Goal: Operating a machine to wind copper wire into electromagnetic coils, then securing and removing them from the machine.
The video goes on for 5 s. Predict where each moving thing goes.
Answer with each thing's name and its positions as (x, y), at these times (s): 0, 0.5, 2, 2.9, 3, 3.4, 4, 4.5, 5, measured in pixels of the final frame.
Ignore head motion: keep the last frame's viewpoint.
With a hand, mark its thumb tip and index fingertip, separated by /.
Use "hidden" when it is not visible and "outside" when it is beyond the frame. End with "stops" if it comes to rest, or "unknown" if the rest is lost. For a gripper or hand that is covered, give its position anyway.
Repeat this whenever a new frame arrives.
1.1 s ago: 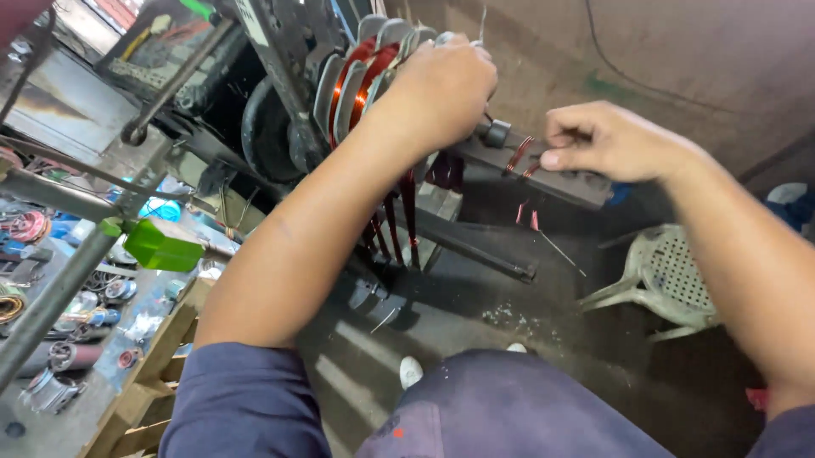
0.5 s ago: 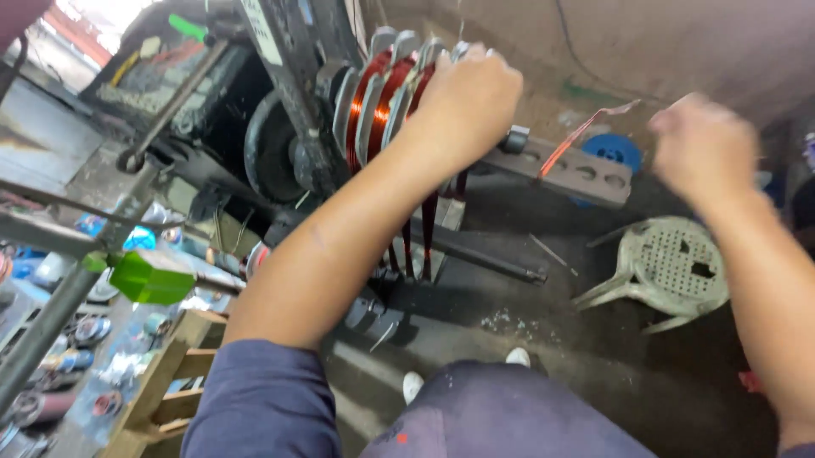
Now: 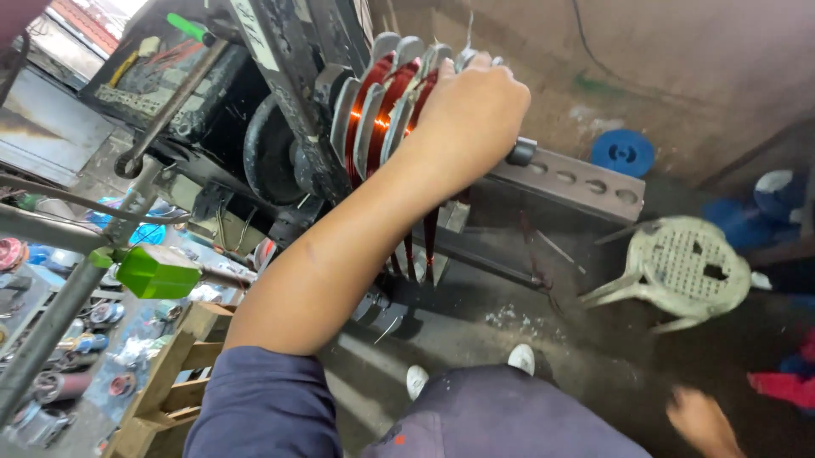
copper wire lead: (528, 235) (566, 88) (490, 74) (492, 80) (488, 76) (489, 76) (489, 76) (496, 101) (504, 65)
left hand: (495, 115)/(501, 123) (528, 83)/(521, 100) (473, 94)/(502, 73) (490, 100)/(520, 81) (489, 100)/(519, 84) (489, 98)/(518, 86) (492, 99)/(522, 89) (495, 107)/(518, 104) (500, 110)/(532, 90)
right hand: (676, 390)/(684, 398) (695, 113)/(699, 52) (592, 67)/(589, 47) (591, 160)/(587, 155) (638, 130)/(590, 117) (559, 131)/(568, 135) (577, 143)/(583, 150) (479, 77)/(455, 72) (500, 85)/(485, 54)

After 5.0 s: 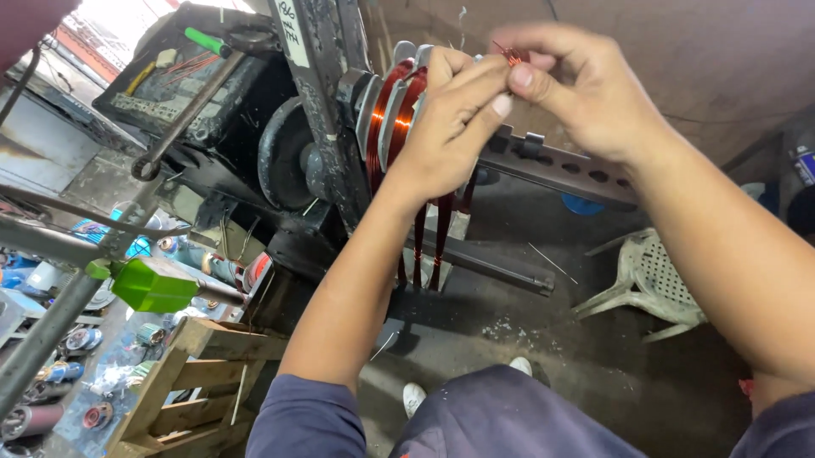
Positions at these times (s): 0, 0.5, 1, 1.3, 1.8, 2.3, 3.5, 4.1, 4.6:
copper wire lead: (512, 59) (499, 63) (507, 53) (503, 56) (484, 46) (471, 44) (490, 101) (495, 100) (499, 100)
left hand: (510, 98)/(536, 81) (499, 90)/(521, 81) (497, 86)/(523, 76) (489, 88)/(512, 83) (471, 86)/(489, 58) (457, 78)/(483, 57) (453, 160)/(453, 143) (443, 143)/(463, 155) (450, 217)/(410, 175)
right hand: (509, 76)/(492, 51) (489, 90)/(481, 49) (502, 86)/(505, 57) (484, 79)/(477, 49) (477, 70)/(475, 39) (453, 67)/(465, 42) (523, 76)/(484, 79) (476, 83)/(477, 94) (676, 211)/(681, 200)

